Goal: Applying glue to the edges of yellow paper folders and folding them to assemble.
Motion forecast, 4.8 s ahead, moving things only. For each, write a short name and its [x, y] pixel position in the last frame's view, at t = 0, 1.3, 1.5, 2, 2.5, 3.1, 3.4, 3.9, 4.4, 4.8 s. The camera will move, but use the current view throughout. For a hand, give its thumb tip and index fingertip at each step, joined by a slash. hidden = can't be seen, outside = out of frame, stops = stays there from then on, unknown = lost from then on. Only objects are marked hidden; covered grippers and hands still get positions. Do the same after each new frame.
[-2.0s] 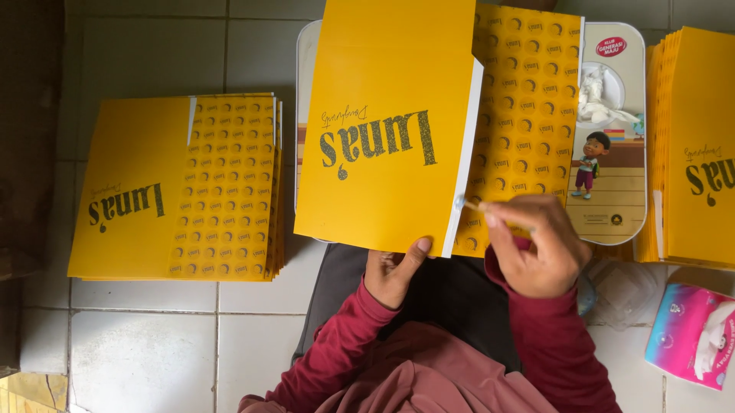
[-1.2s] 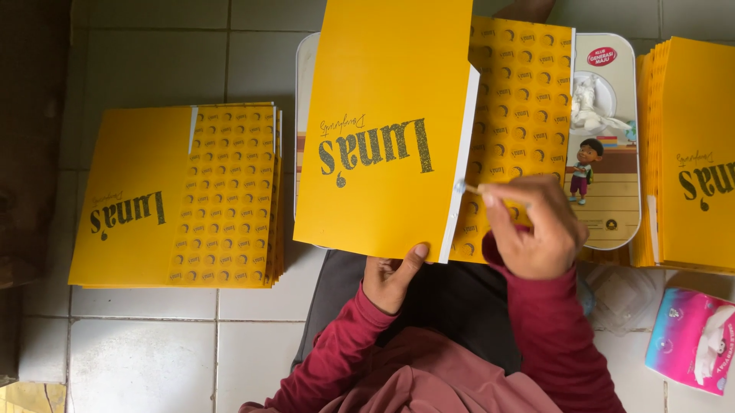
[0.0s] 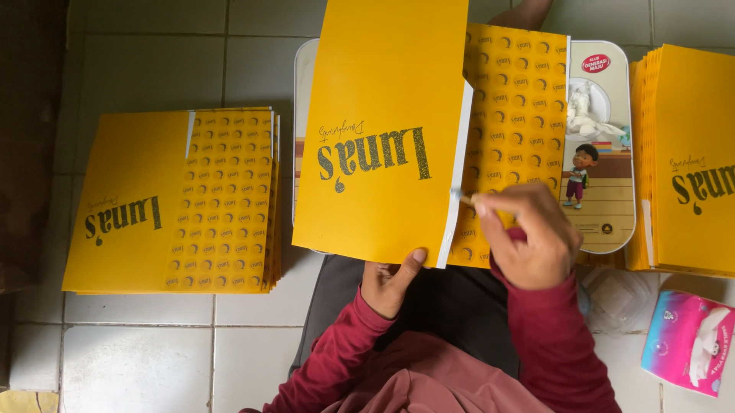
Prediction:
thin wooden glue applicator stick: [473, 202] [474, 196] [476, 211] [483, 170] [620, 293] [559, 291] [570, 290] [540, 296] [639, 304] [560, 198]
left hand: [420, 259]/[421, 241] [421, 258]/[421, 239] [422, 258]/[421, 239] [423, 259]/[422, 238] [380, 245]/[393, 220] [390, 237]/[382, 221] [390, 238]/[384, 223] [402, 241]/[392, 218] [407, 249]/[414, 240] [418, 259]/[423, 253]
right hand: [487, 199]/[479, 201] [486, 158]/[479, 158] [485, 160]/[478, 160] [490, 172]/[483, 172] [625, 297]/[637, 297] [555, 282]/[557, 284] [577, 287]/[578, 288] [548, 295]/[549, 293] [645, 305]/[656, 297] [561, 199]/[584, 193]

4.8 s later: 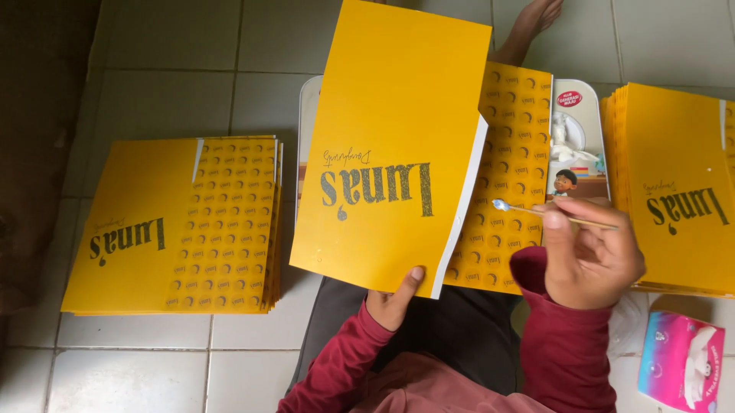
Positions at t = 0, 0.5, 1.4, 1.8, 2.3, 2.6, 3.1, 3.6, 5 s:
thin wooden glue applicator stick: [549, 215] [520, 188] [522, 146] [501, 210] [524, 121] [510, 174] [517, 122] [521, 119] [490, 223]
right hand: [550, 215]/[571, 209] [518, 184]/[530, 176] [520, 146]/[530, 138] [500, 206]/[506, 200] [526, 123]/[527, 119] [512, 169]/[517, 162] [523, 123]/[523, 118] [520, 122]/[527, 116] [492, 228]/[498, 218]

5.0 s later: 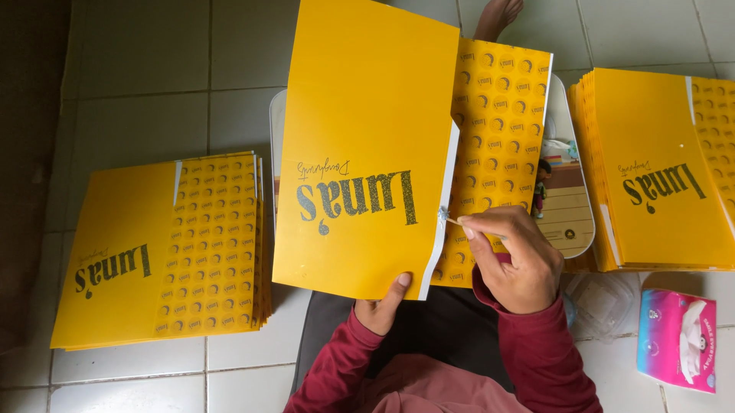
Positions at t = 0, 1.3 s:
thin wooden glue applicator stick: [464, 225] [455, 273]
right hand: [467, 230]/[470, 220] [461, 272]/[464, 270]

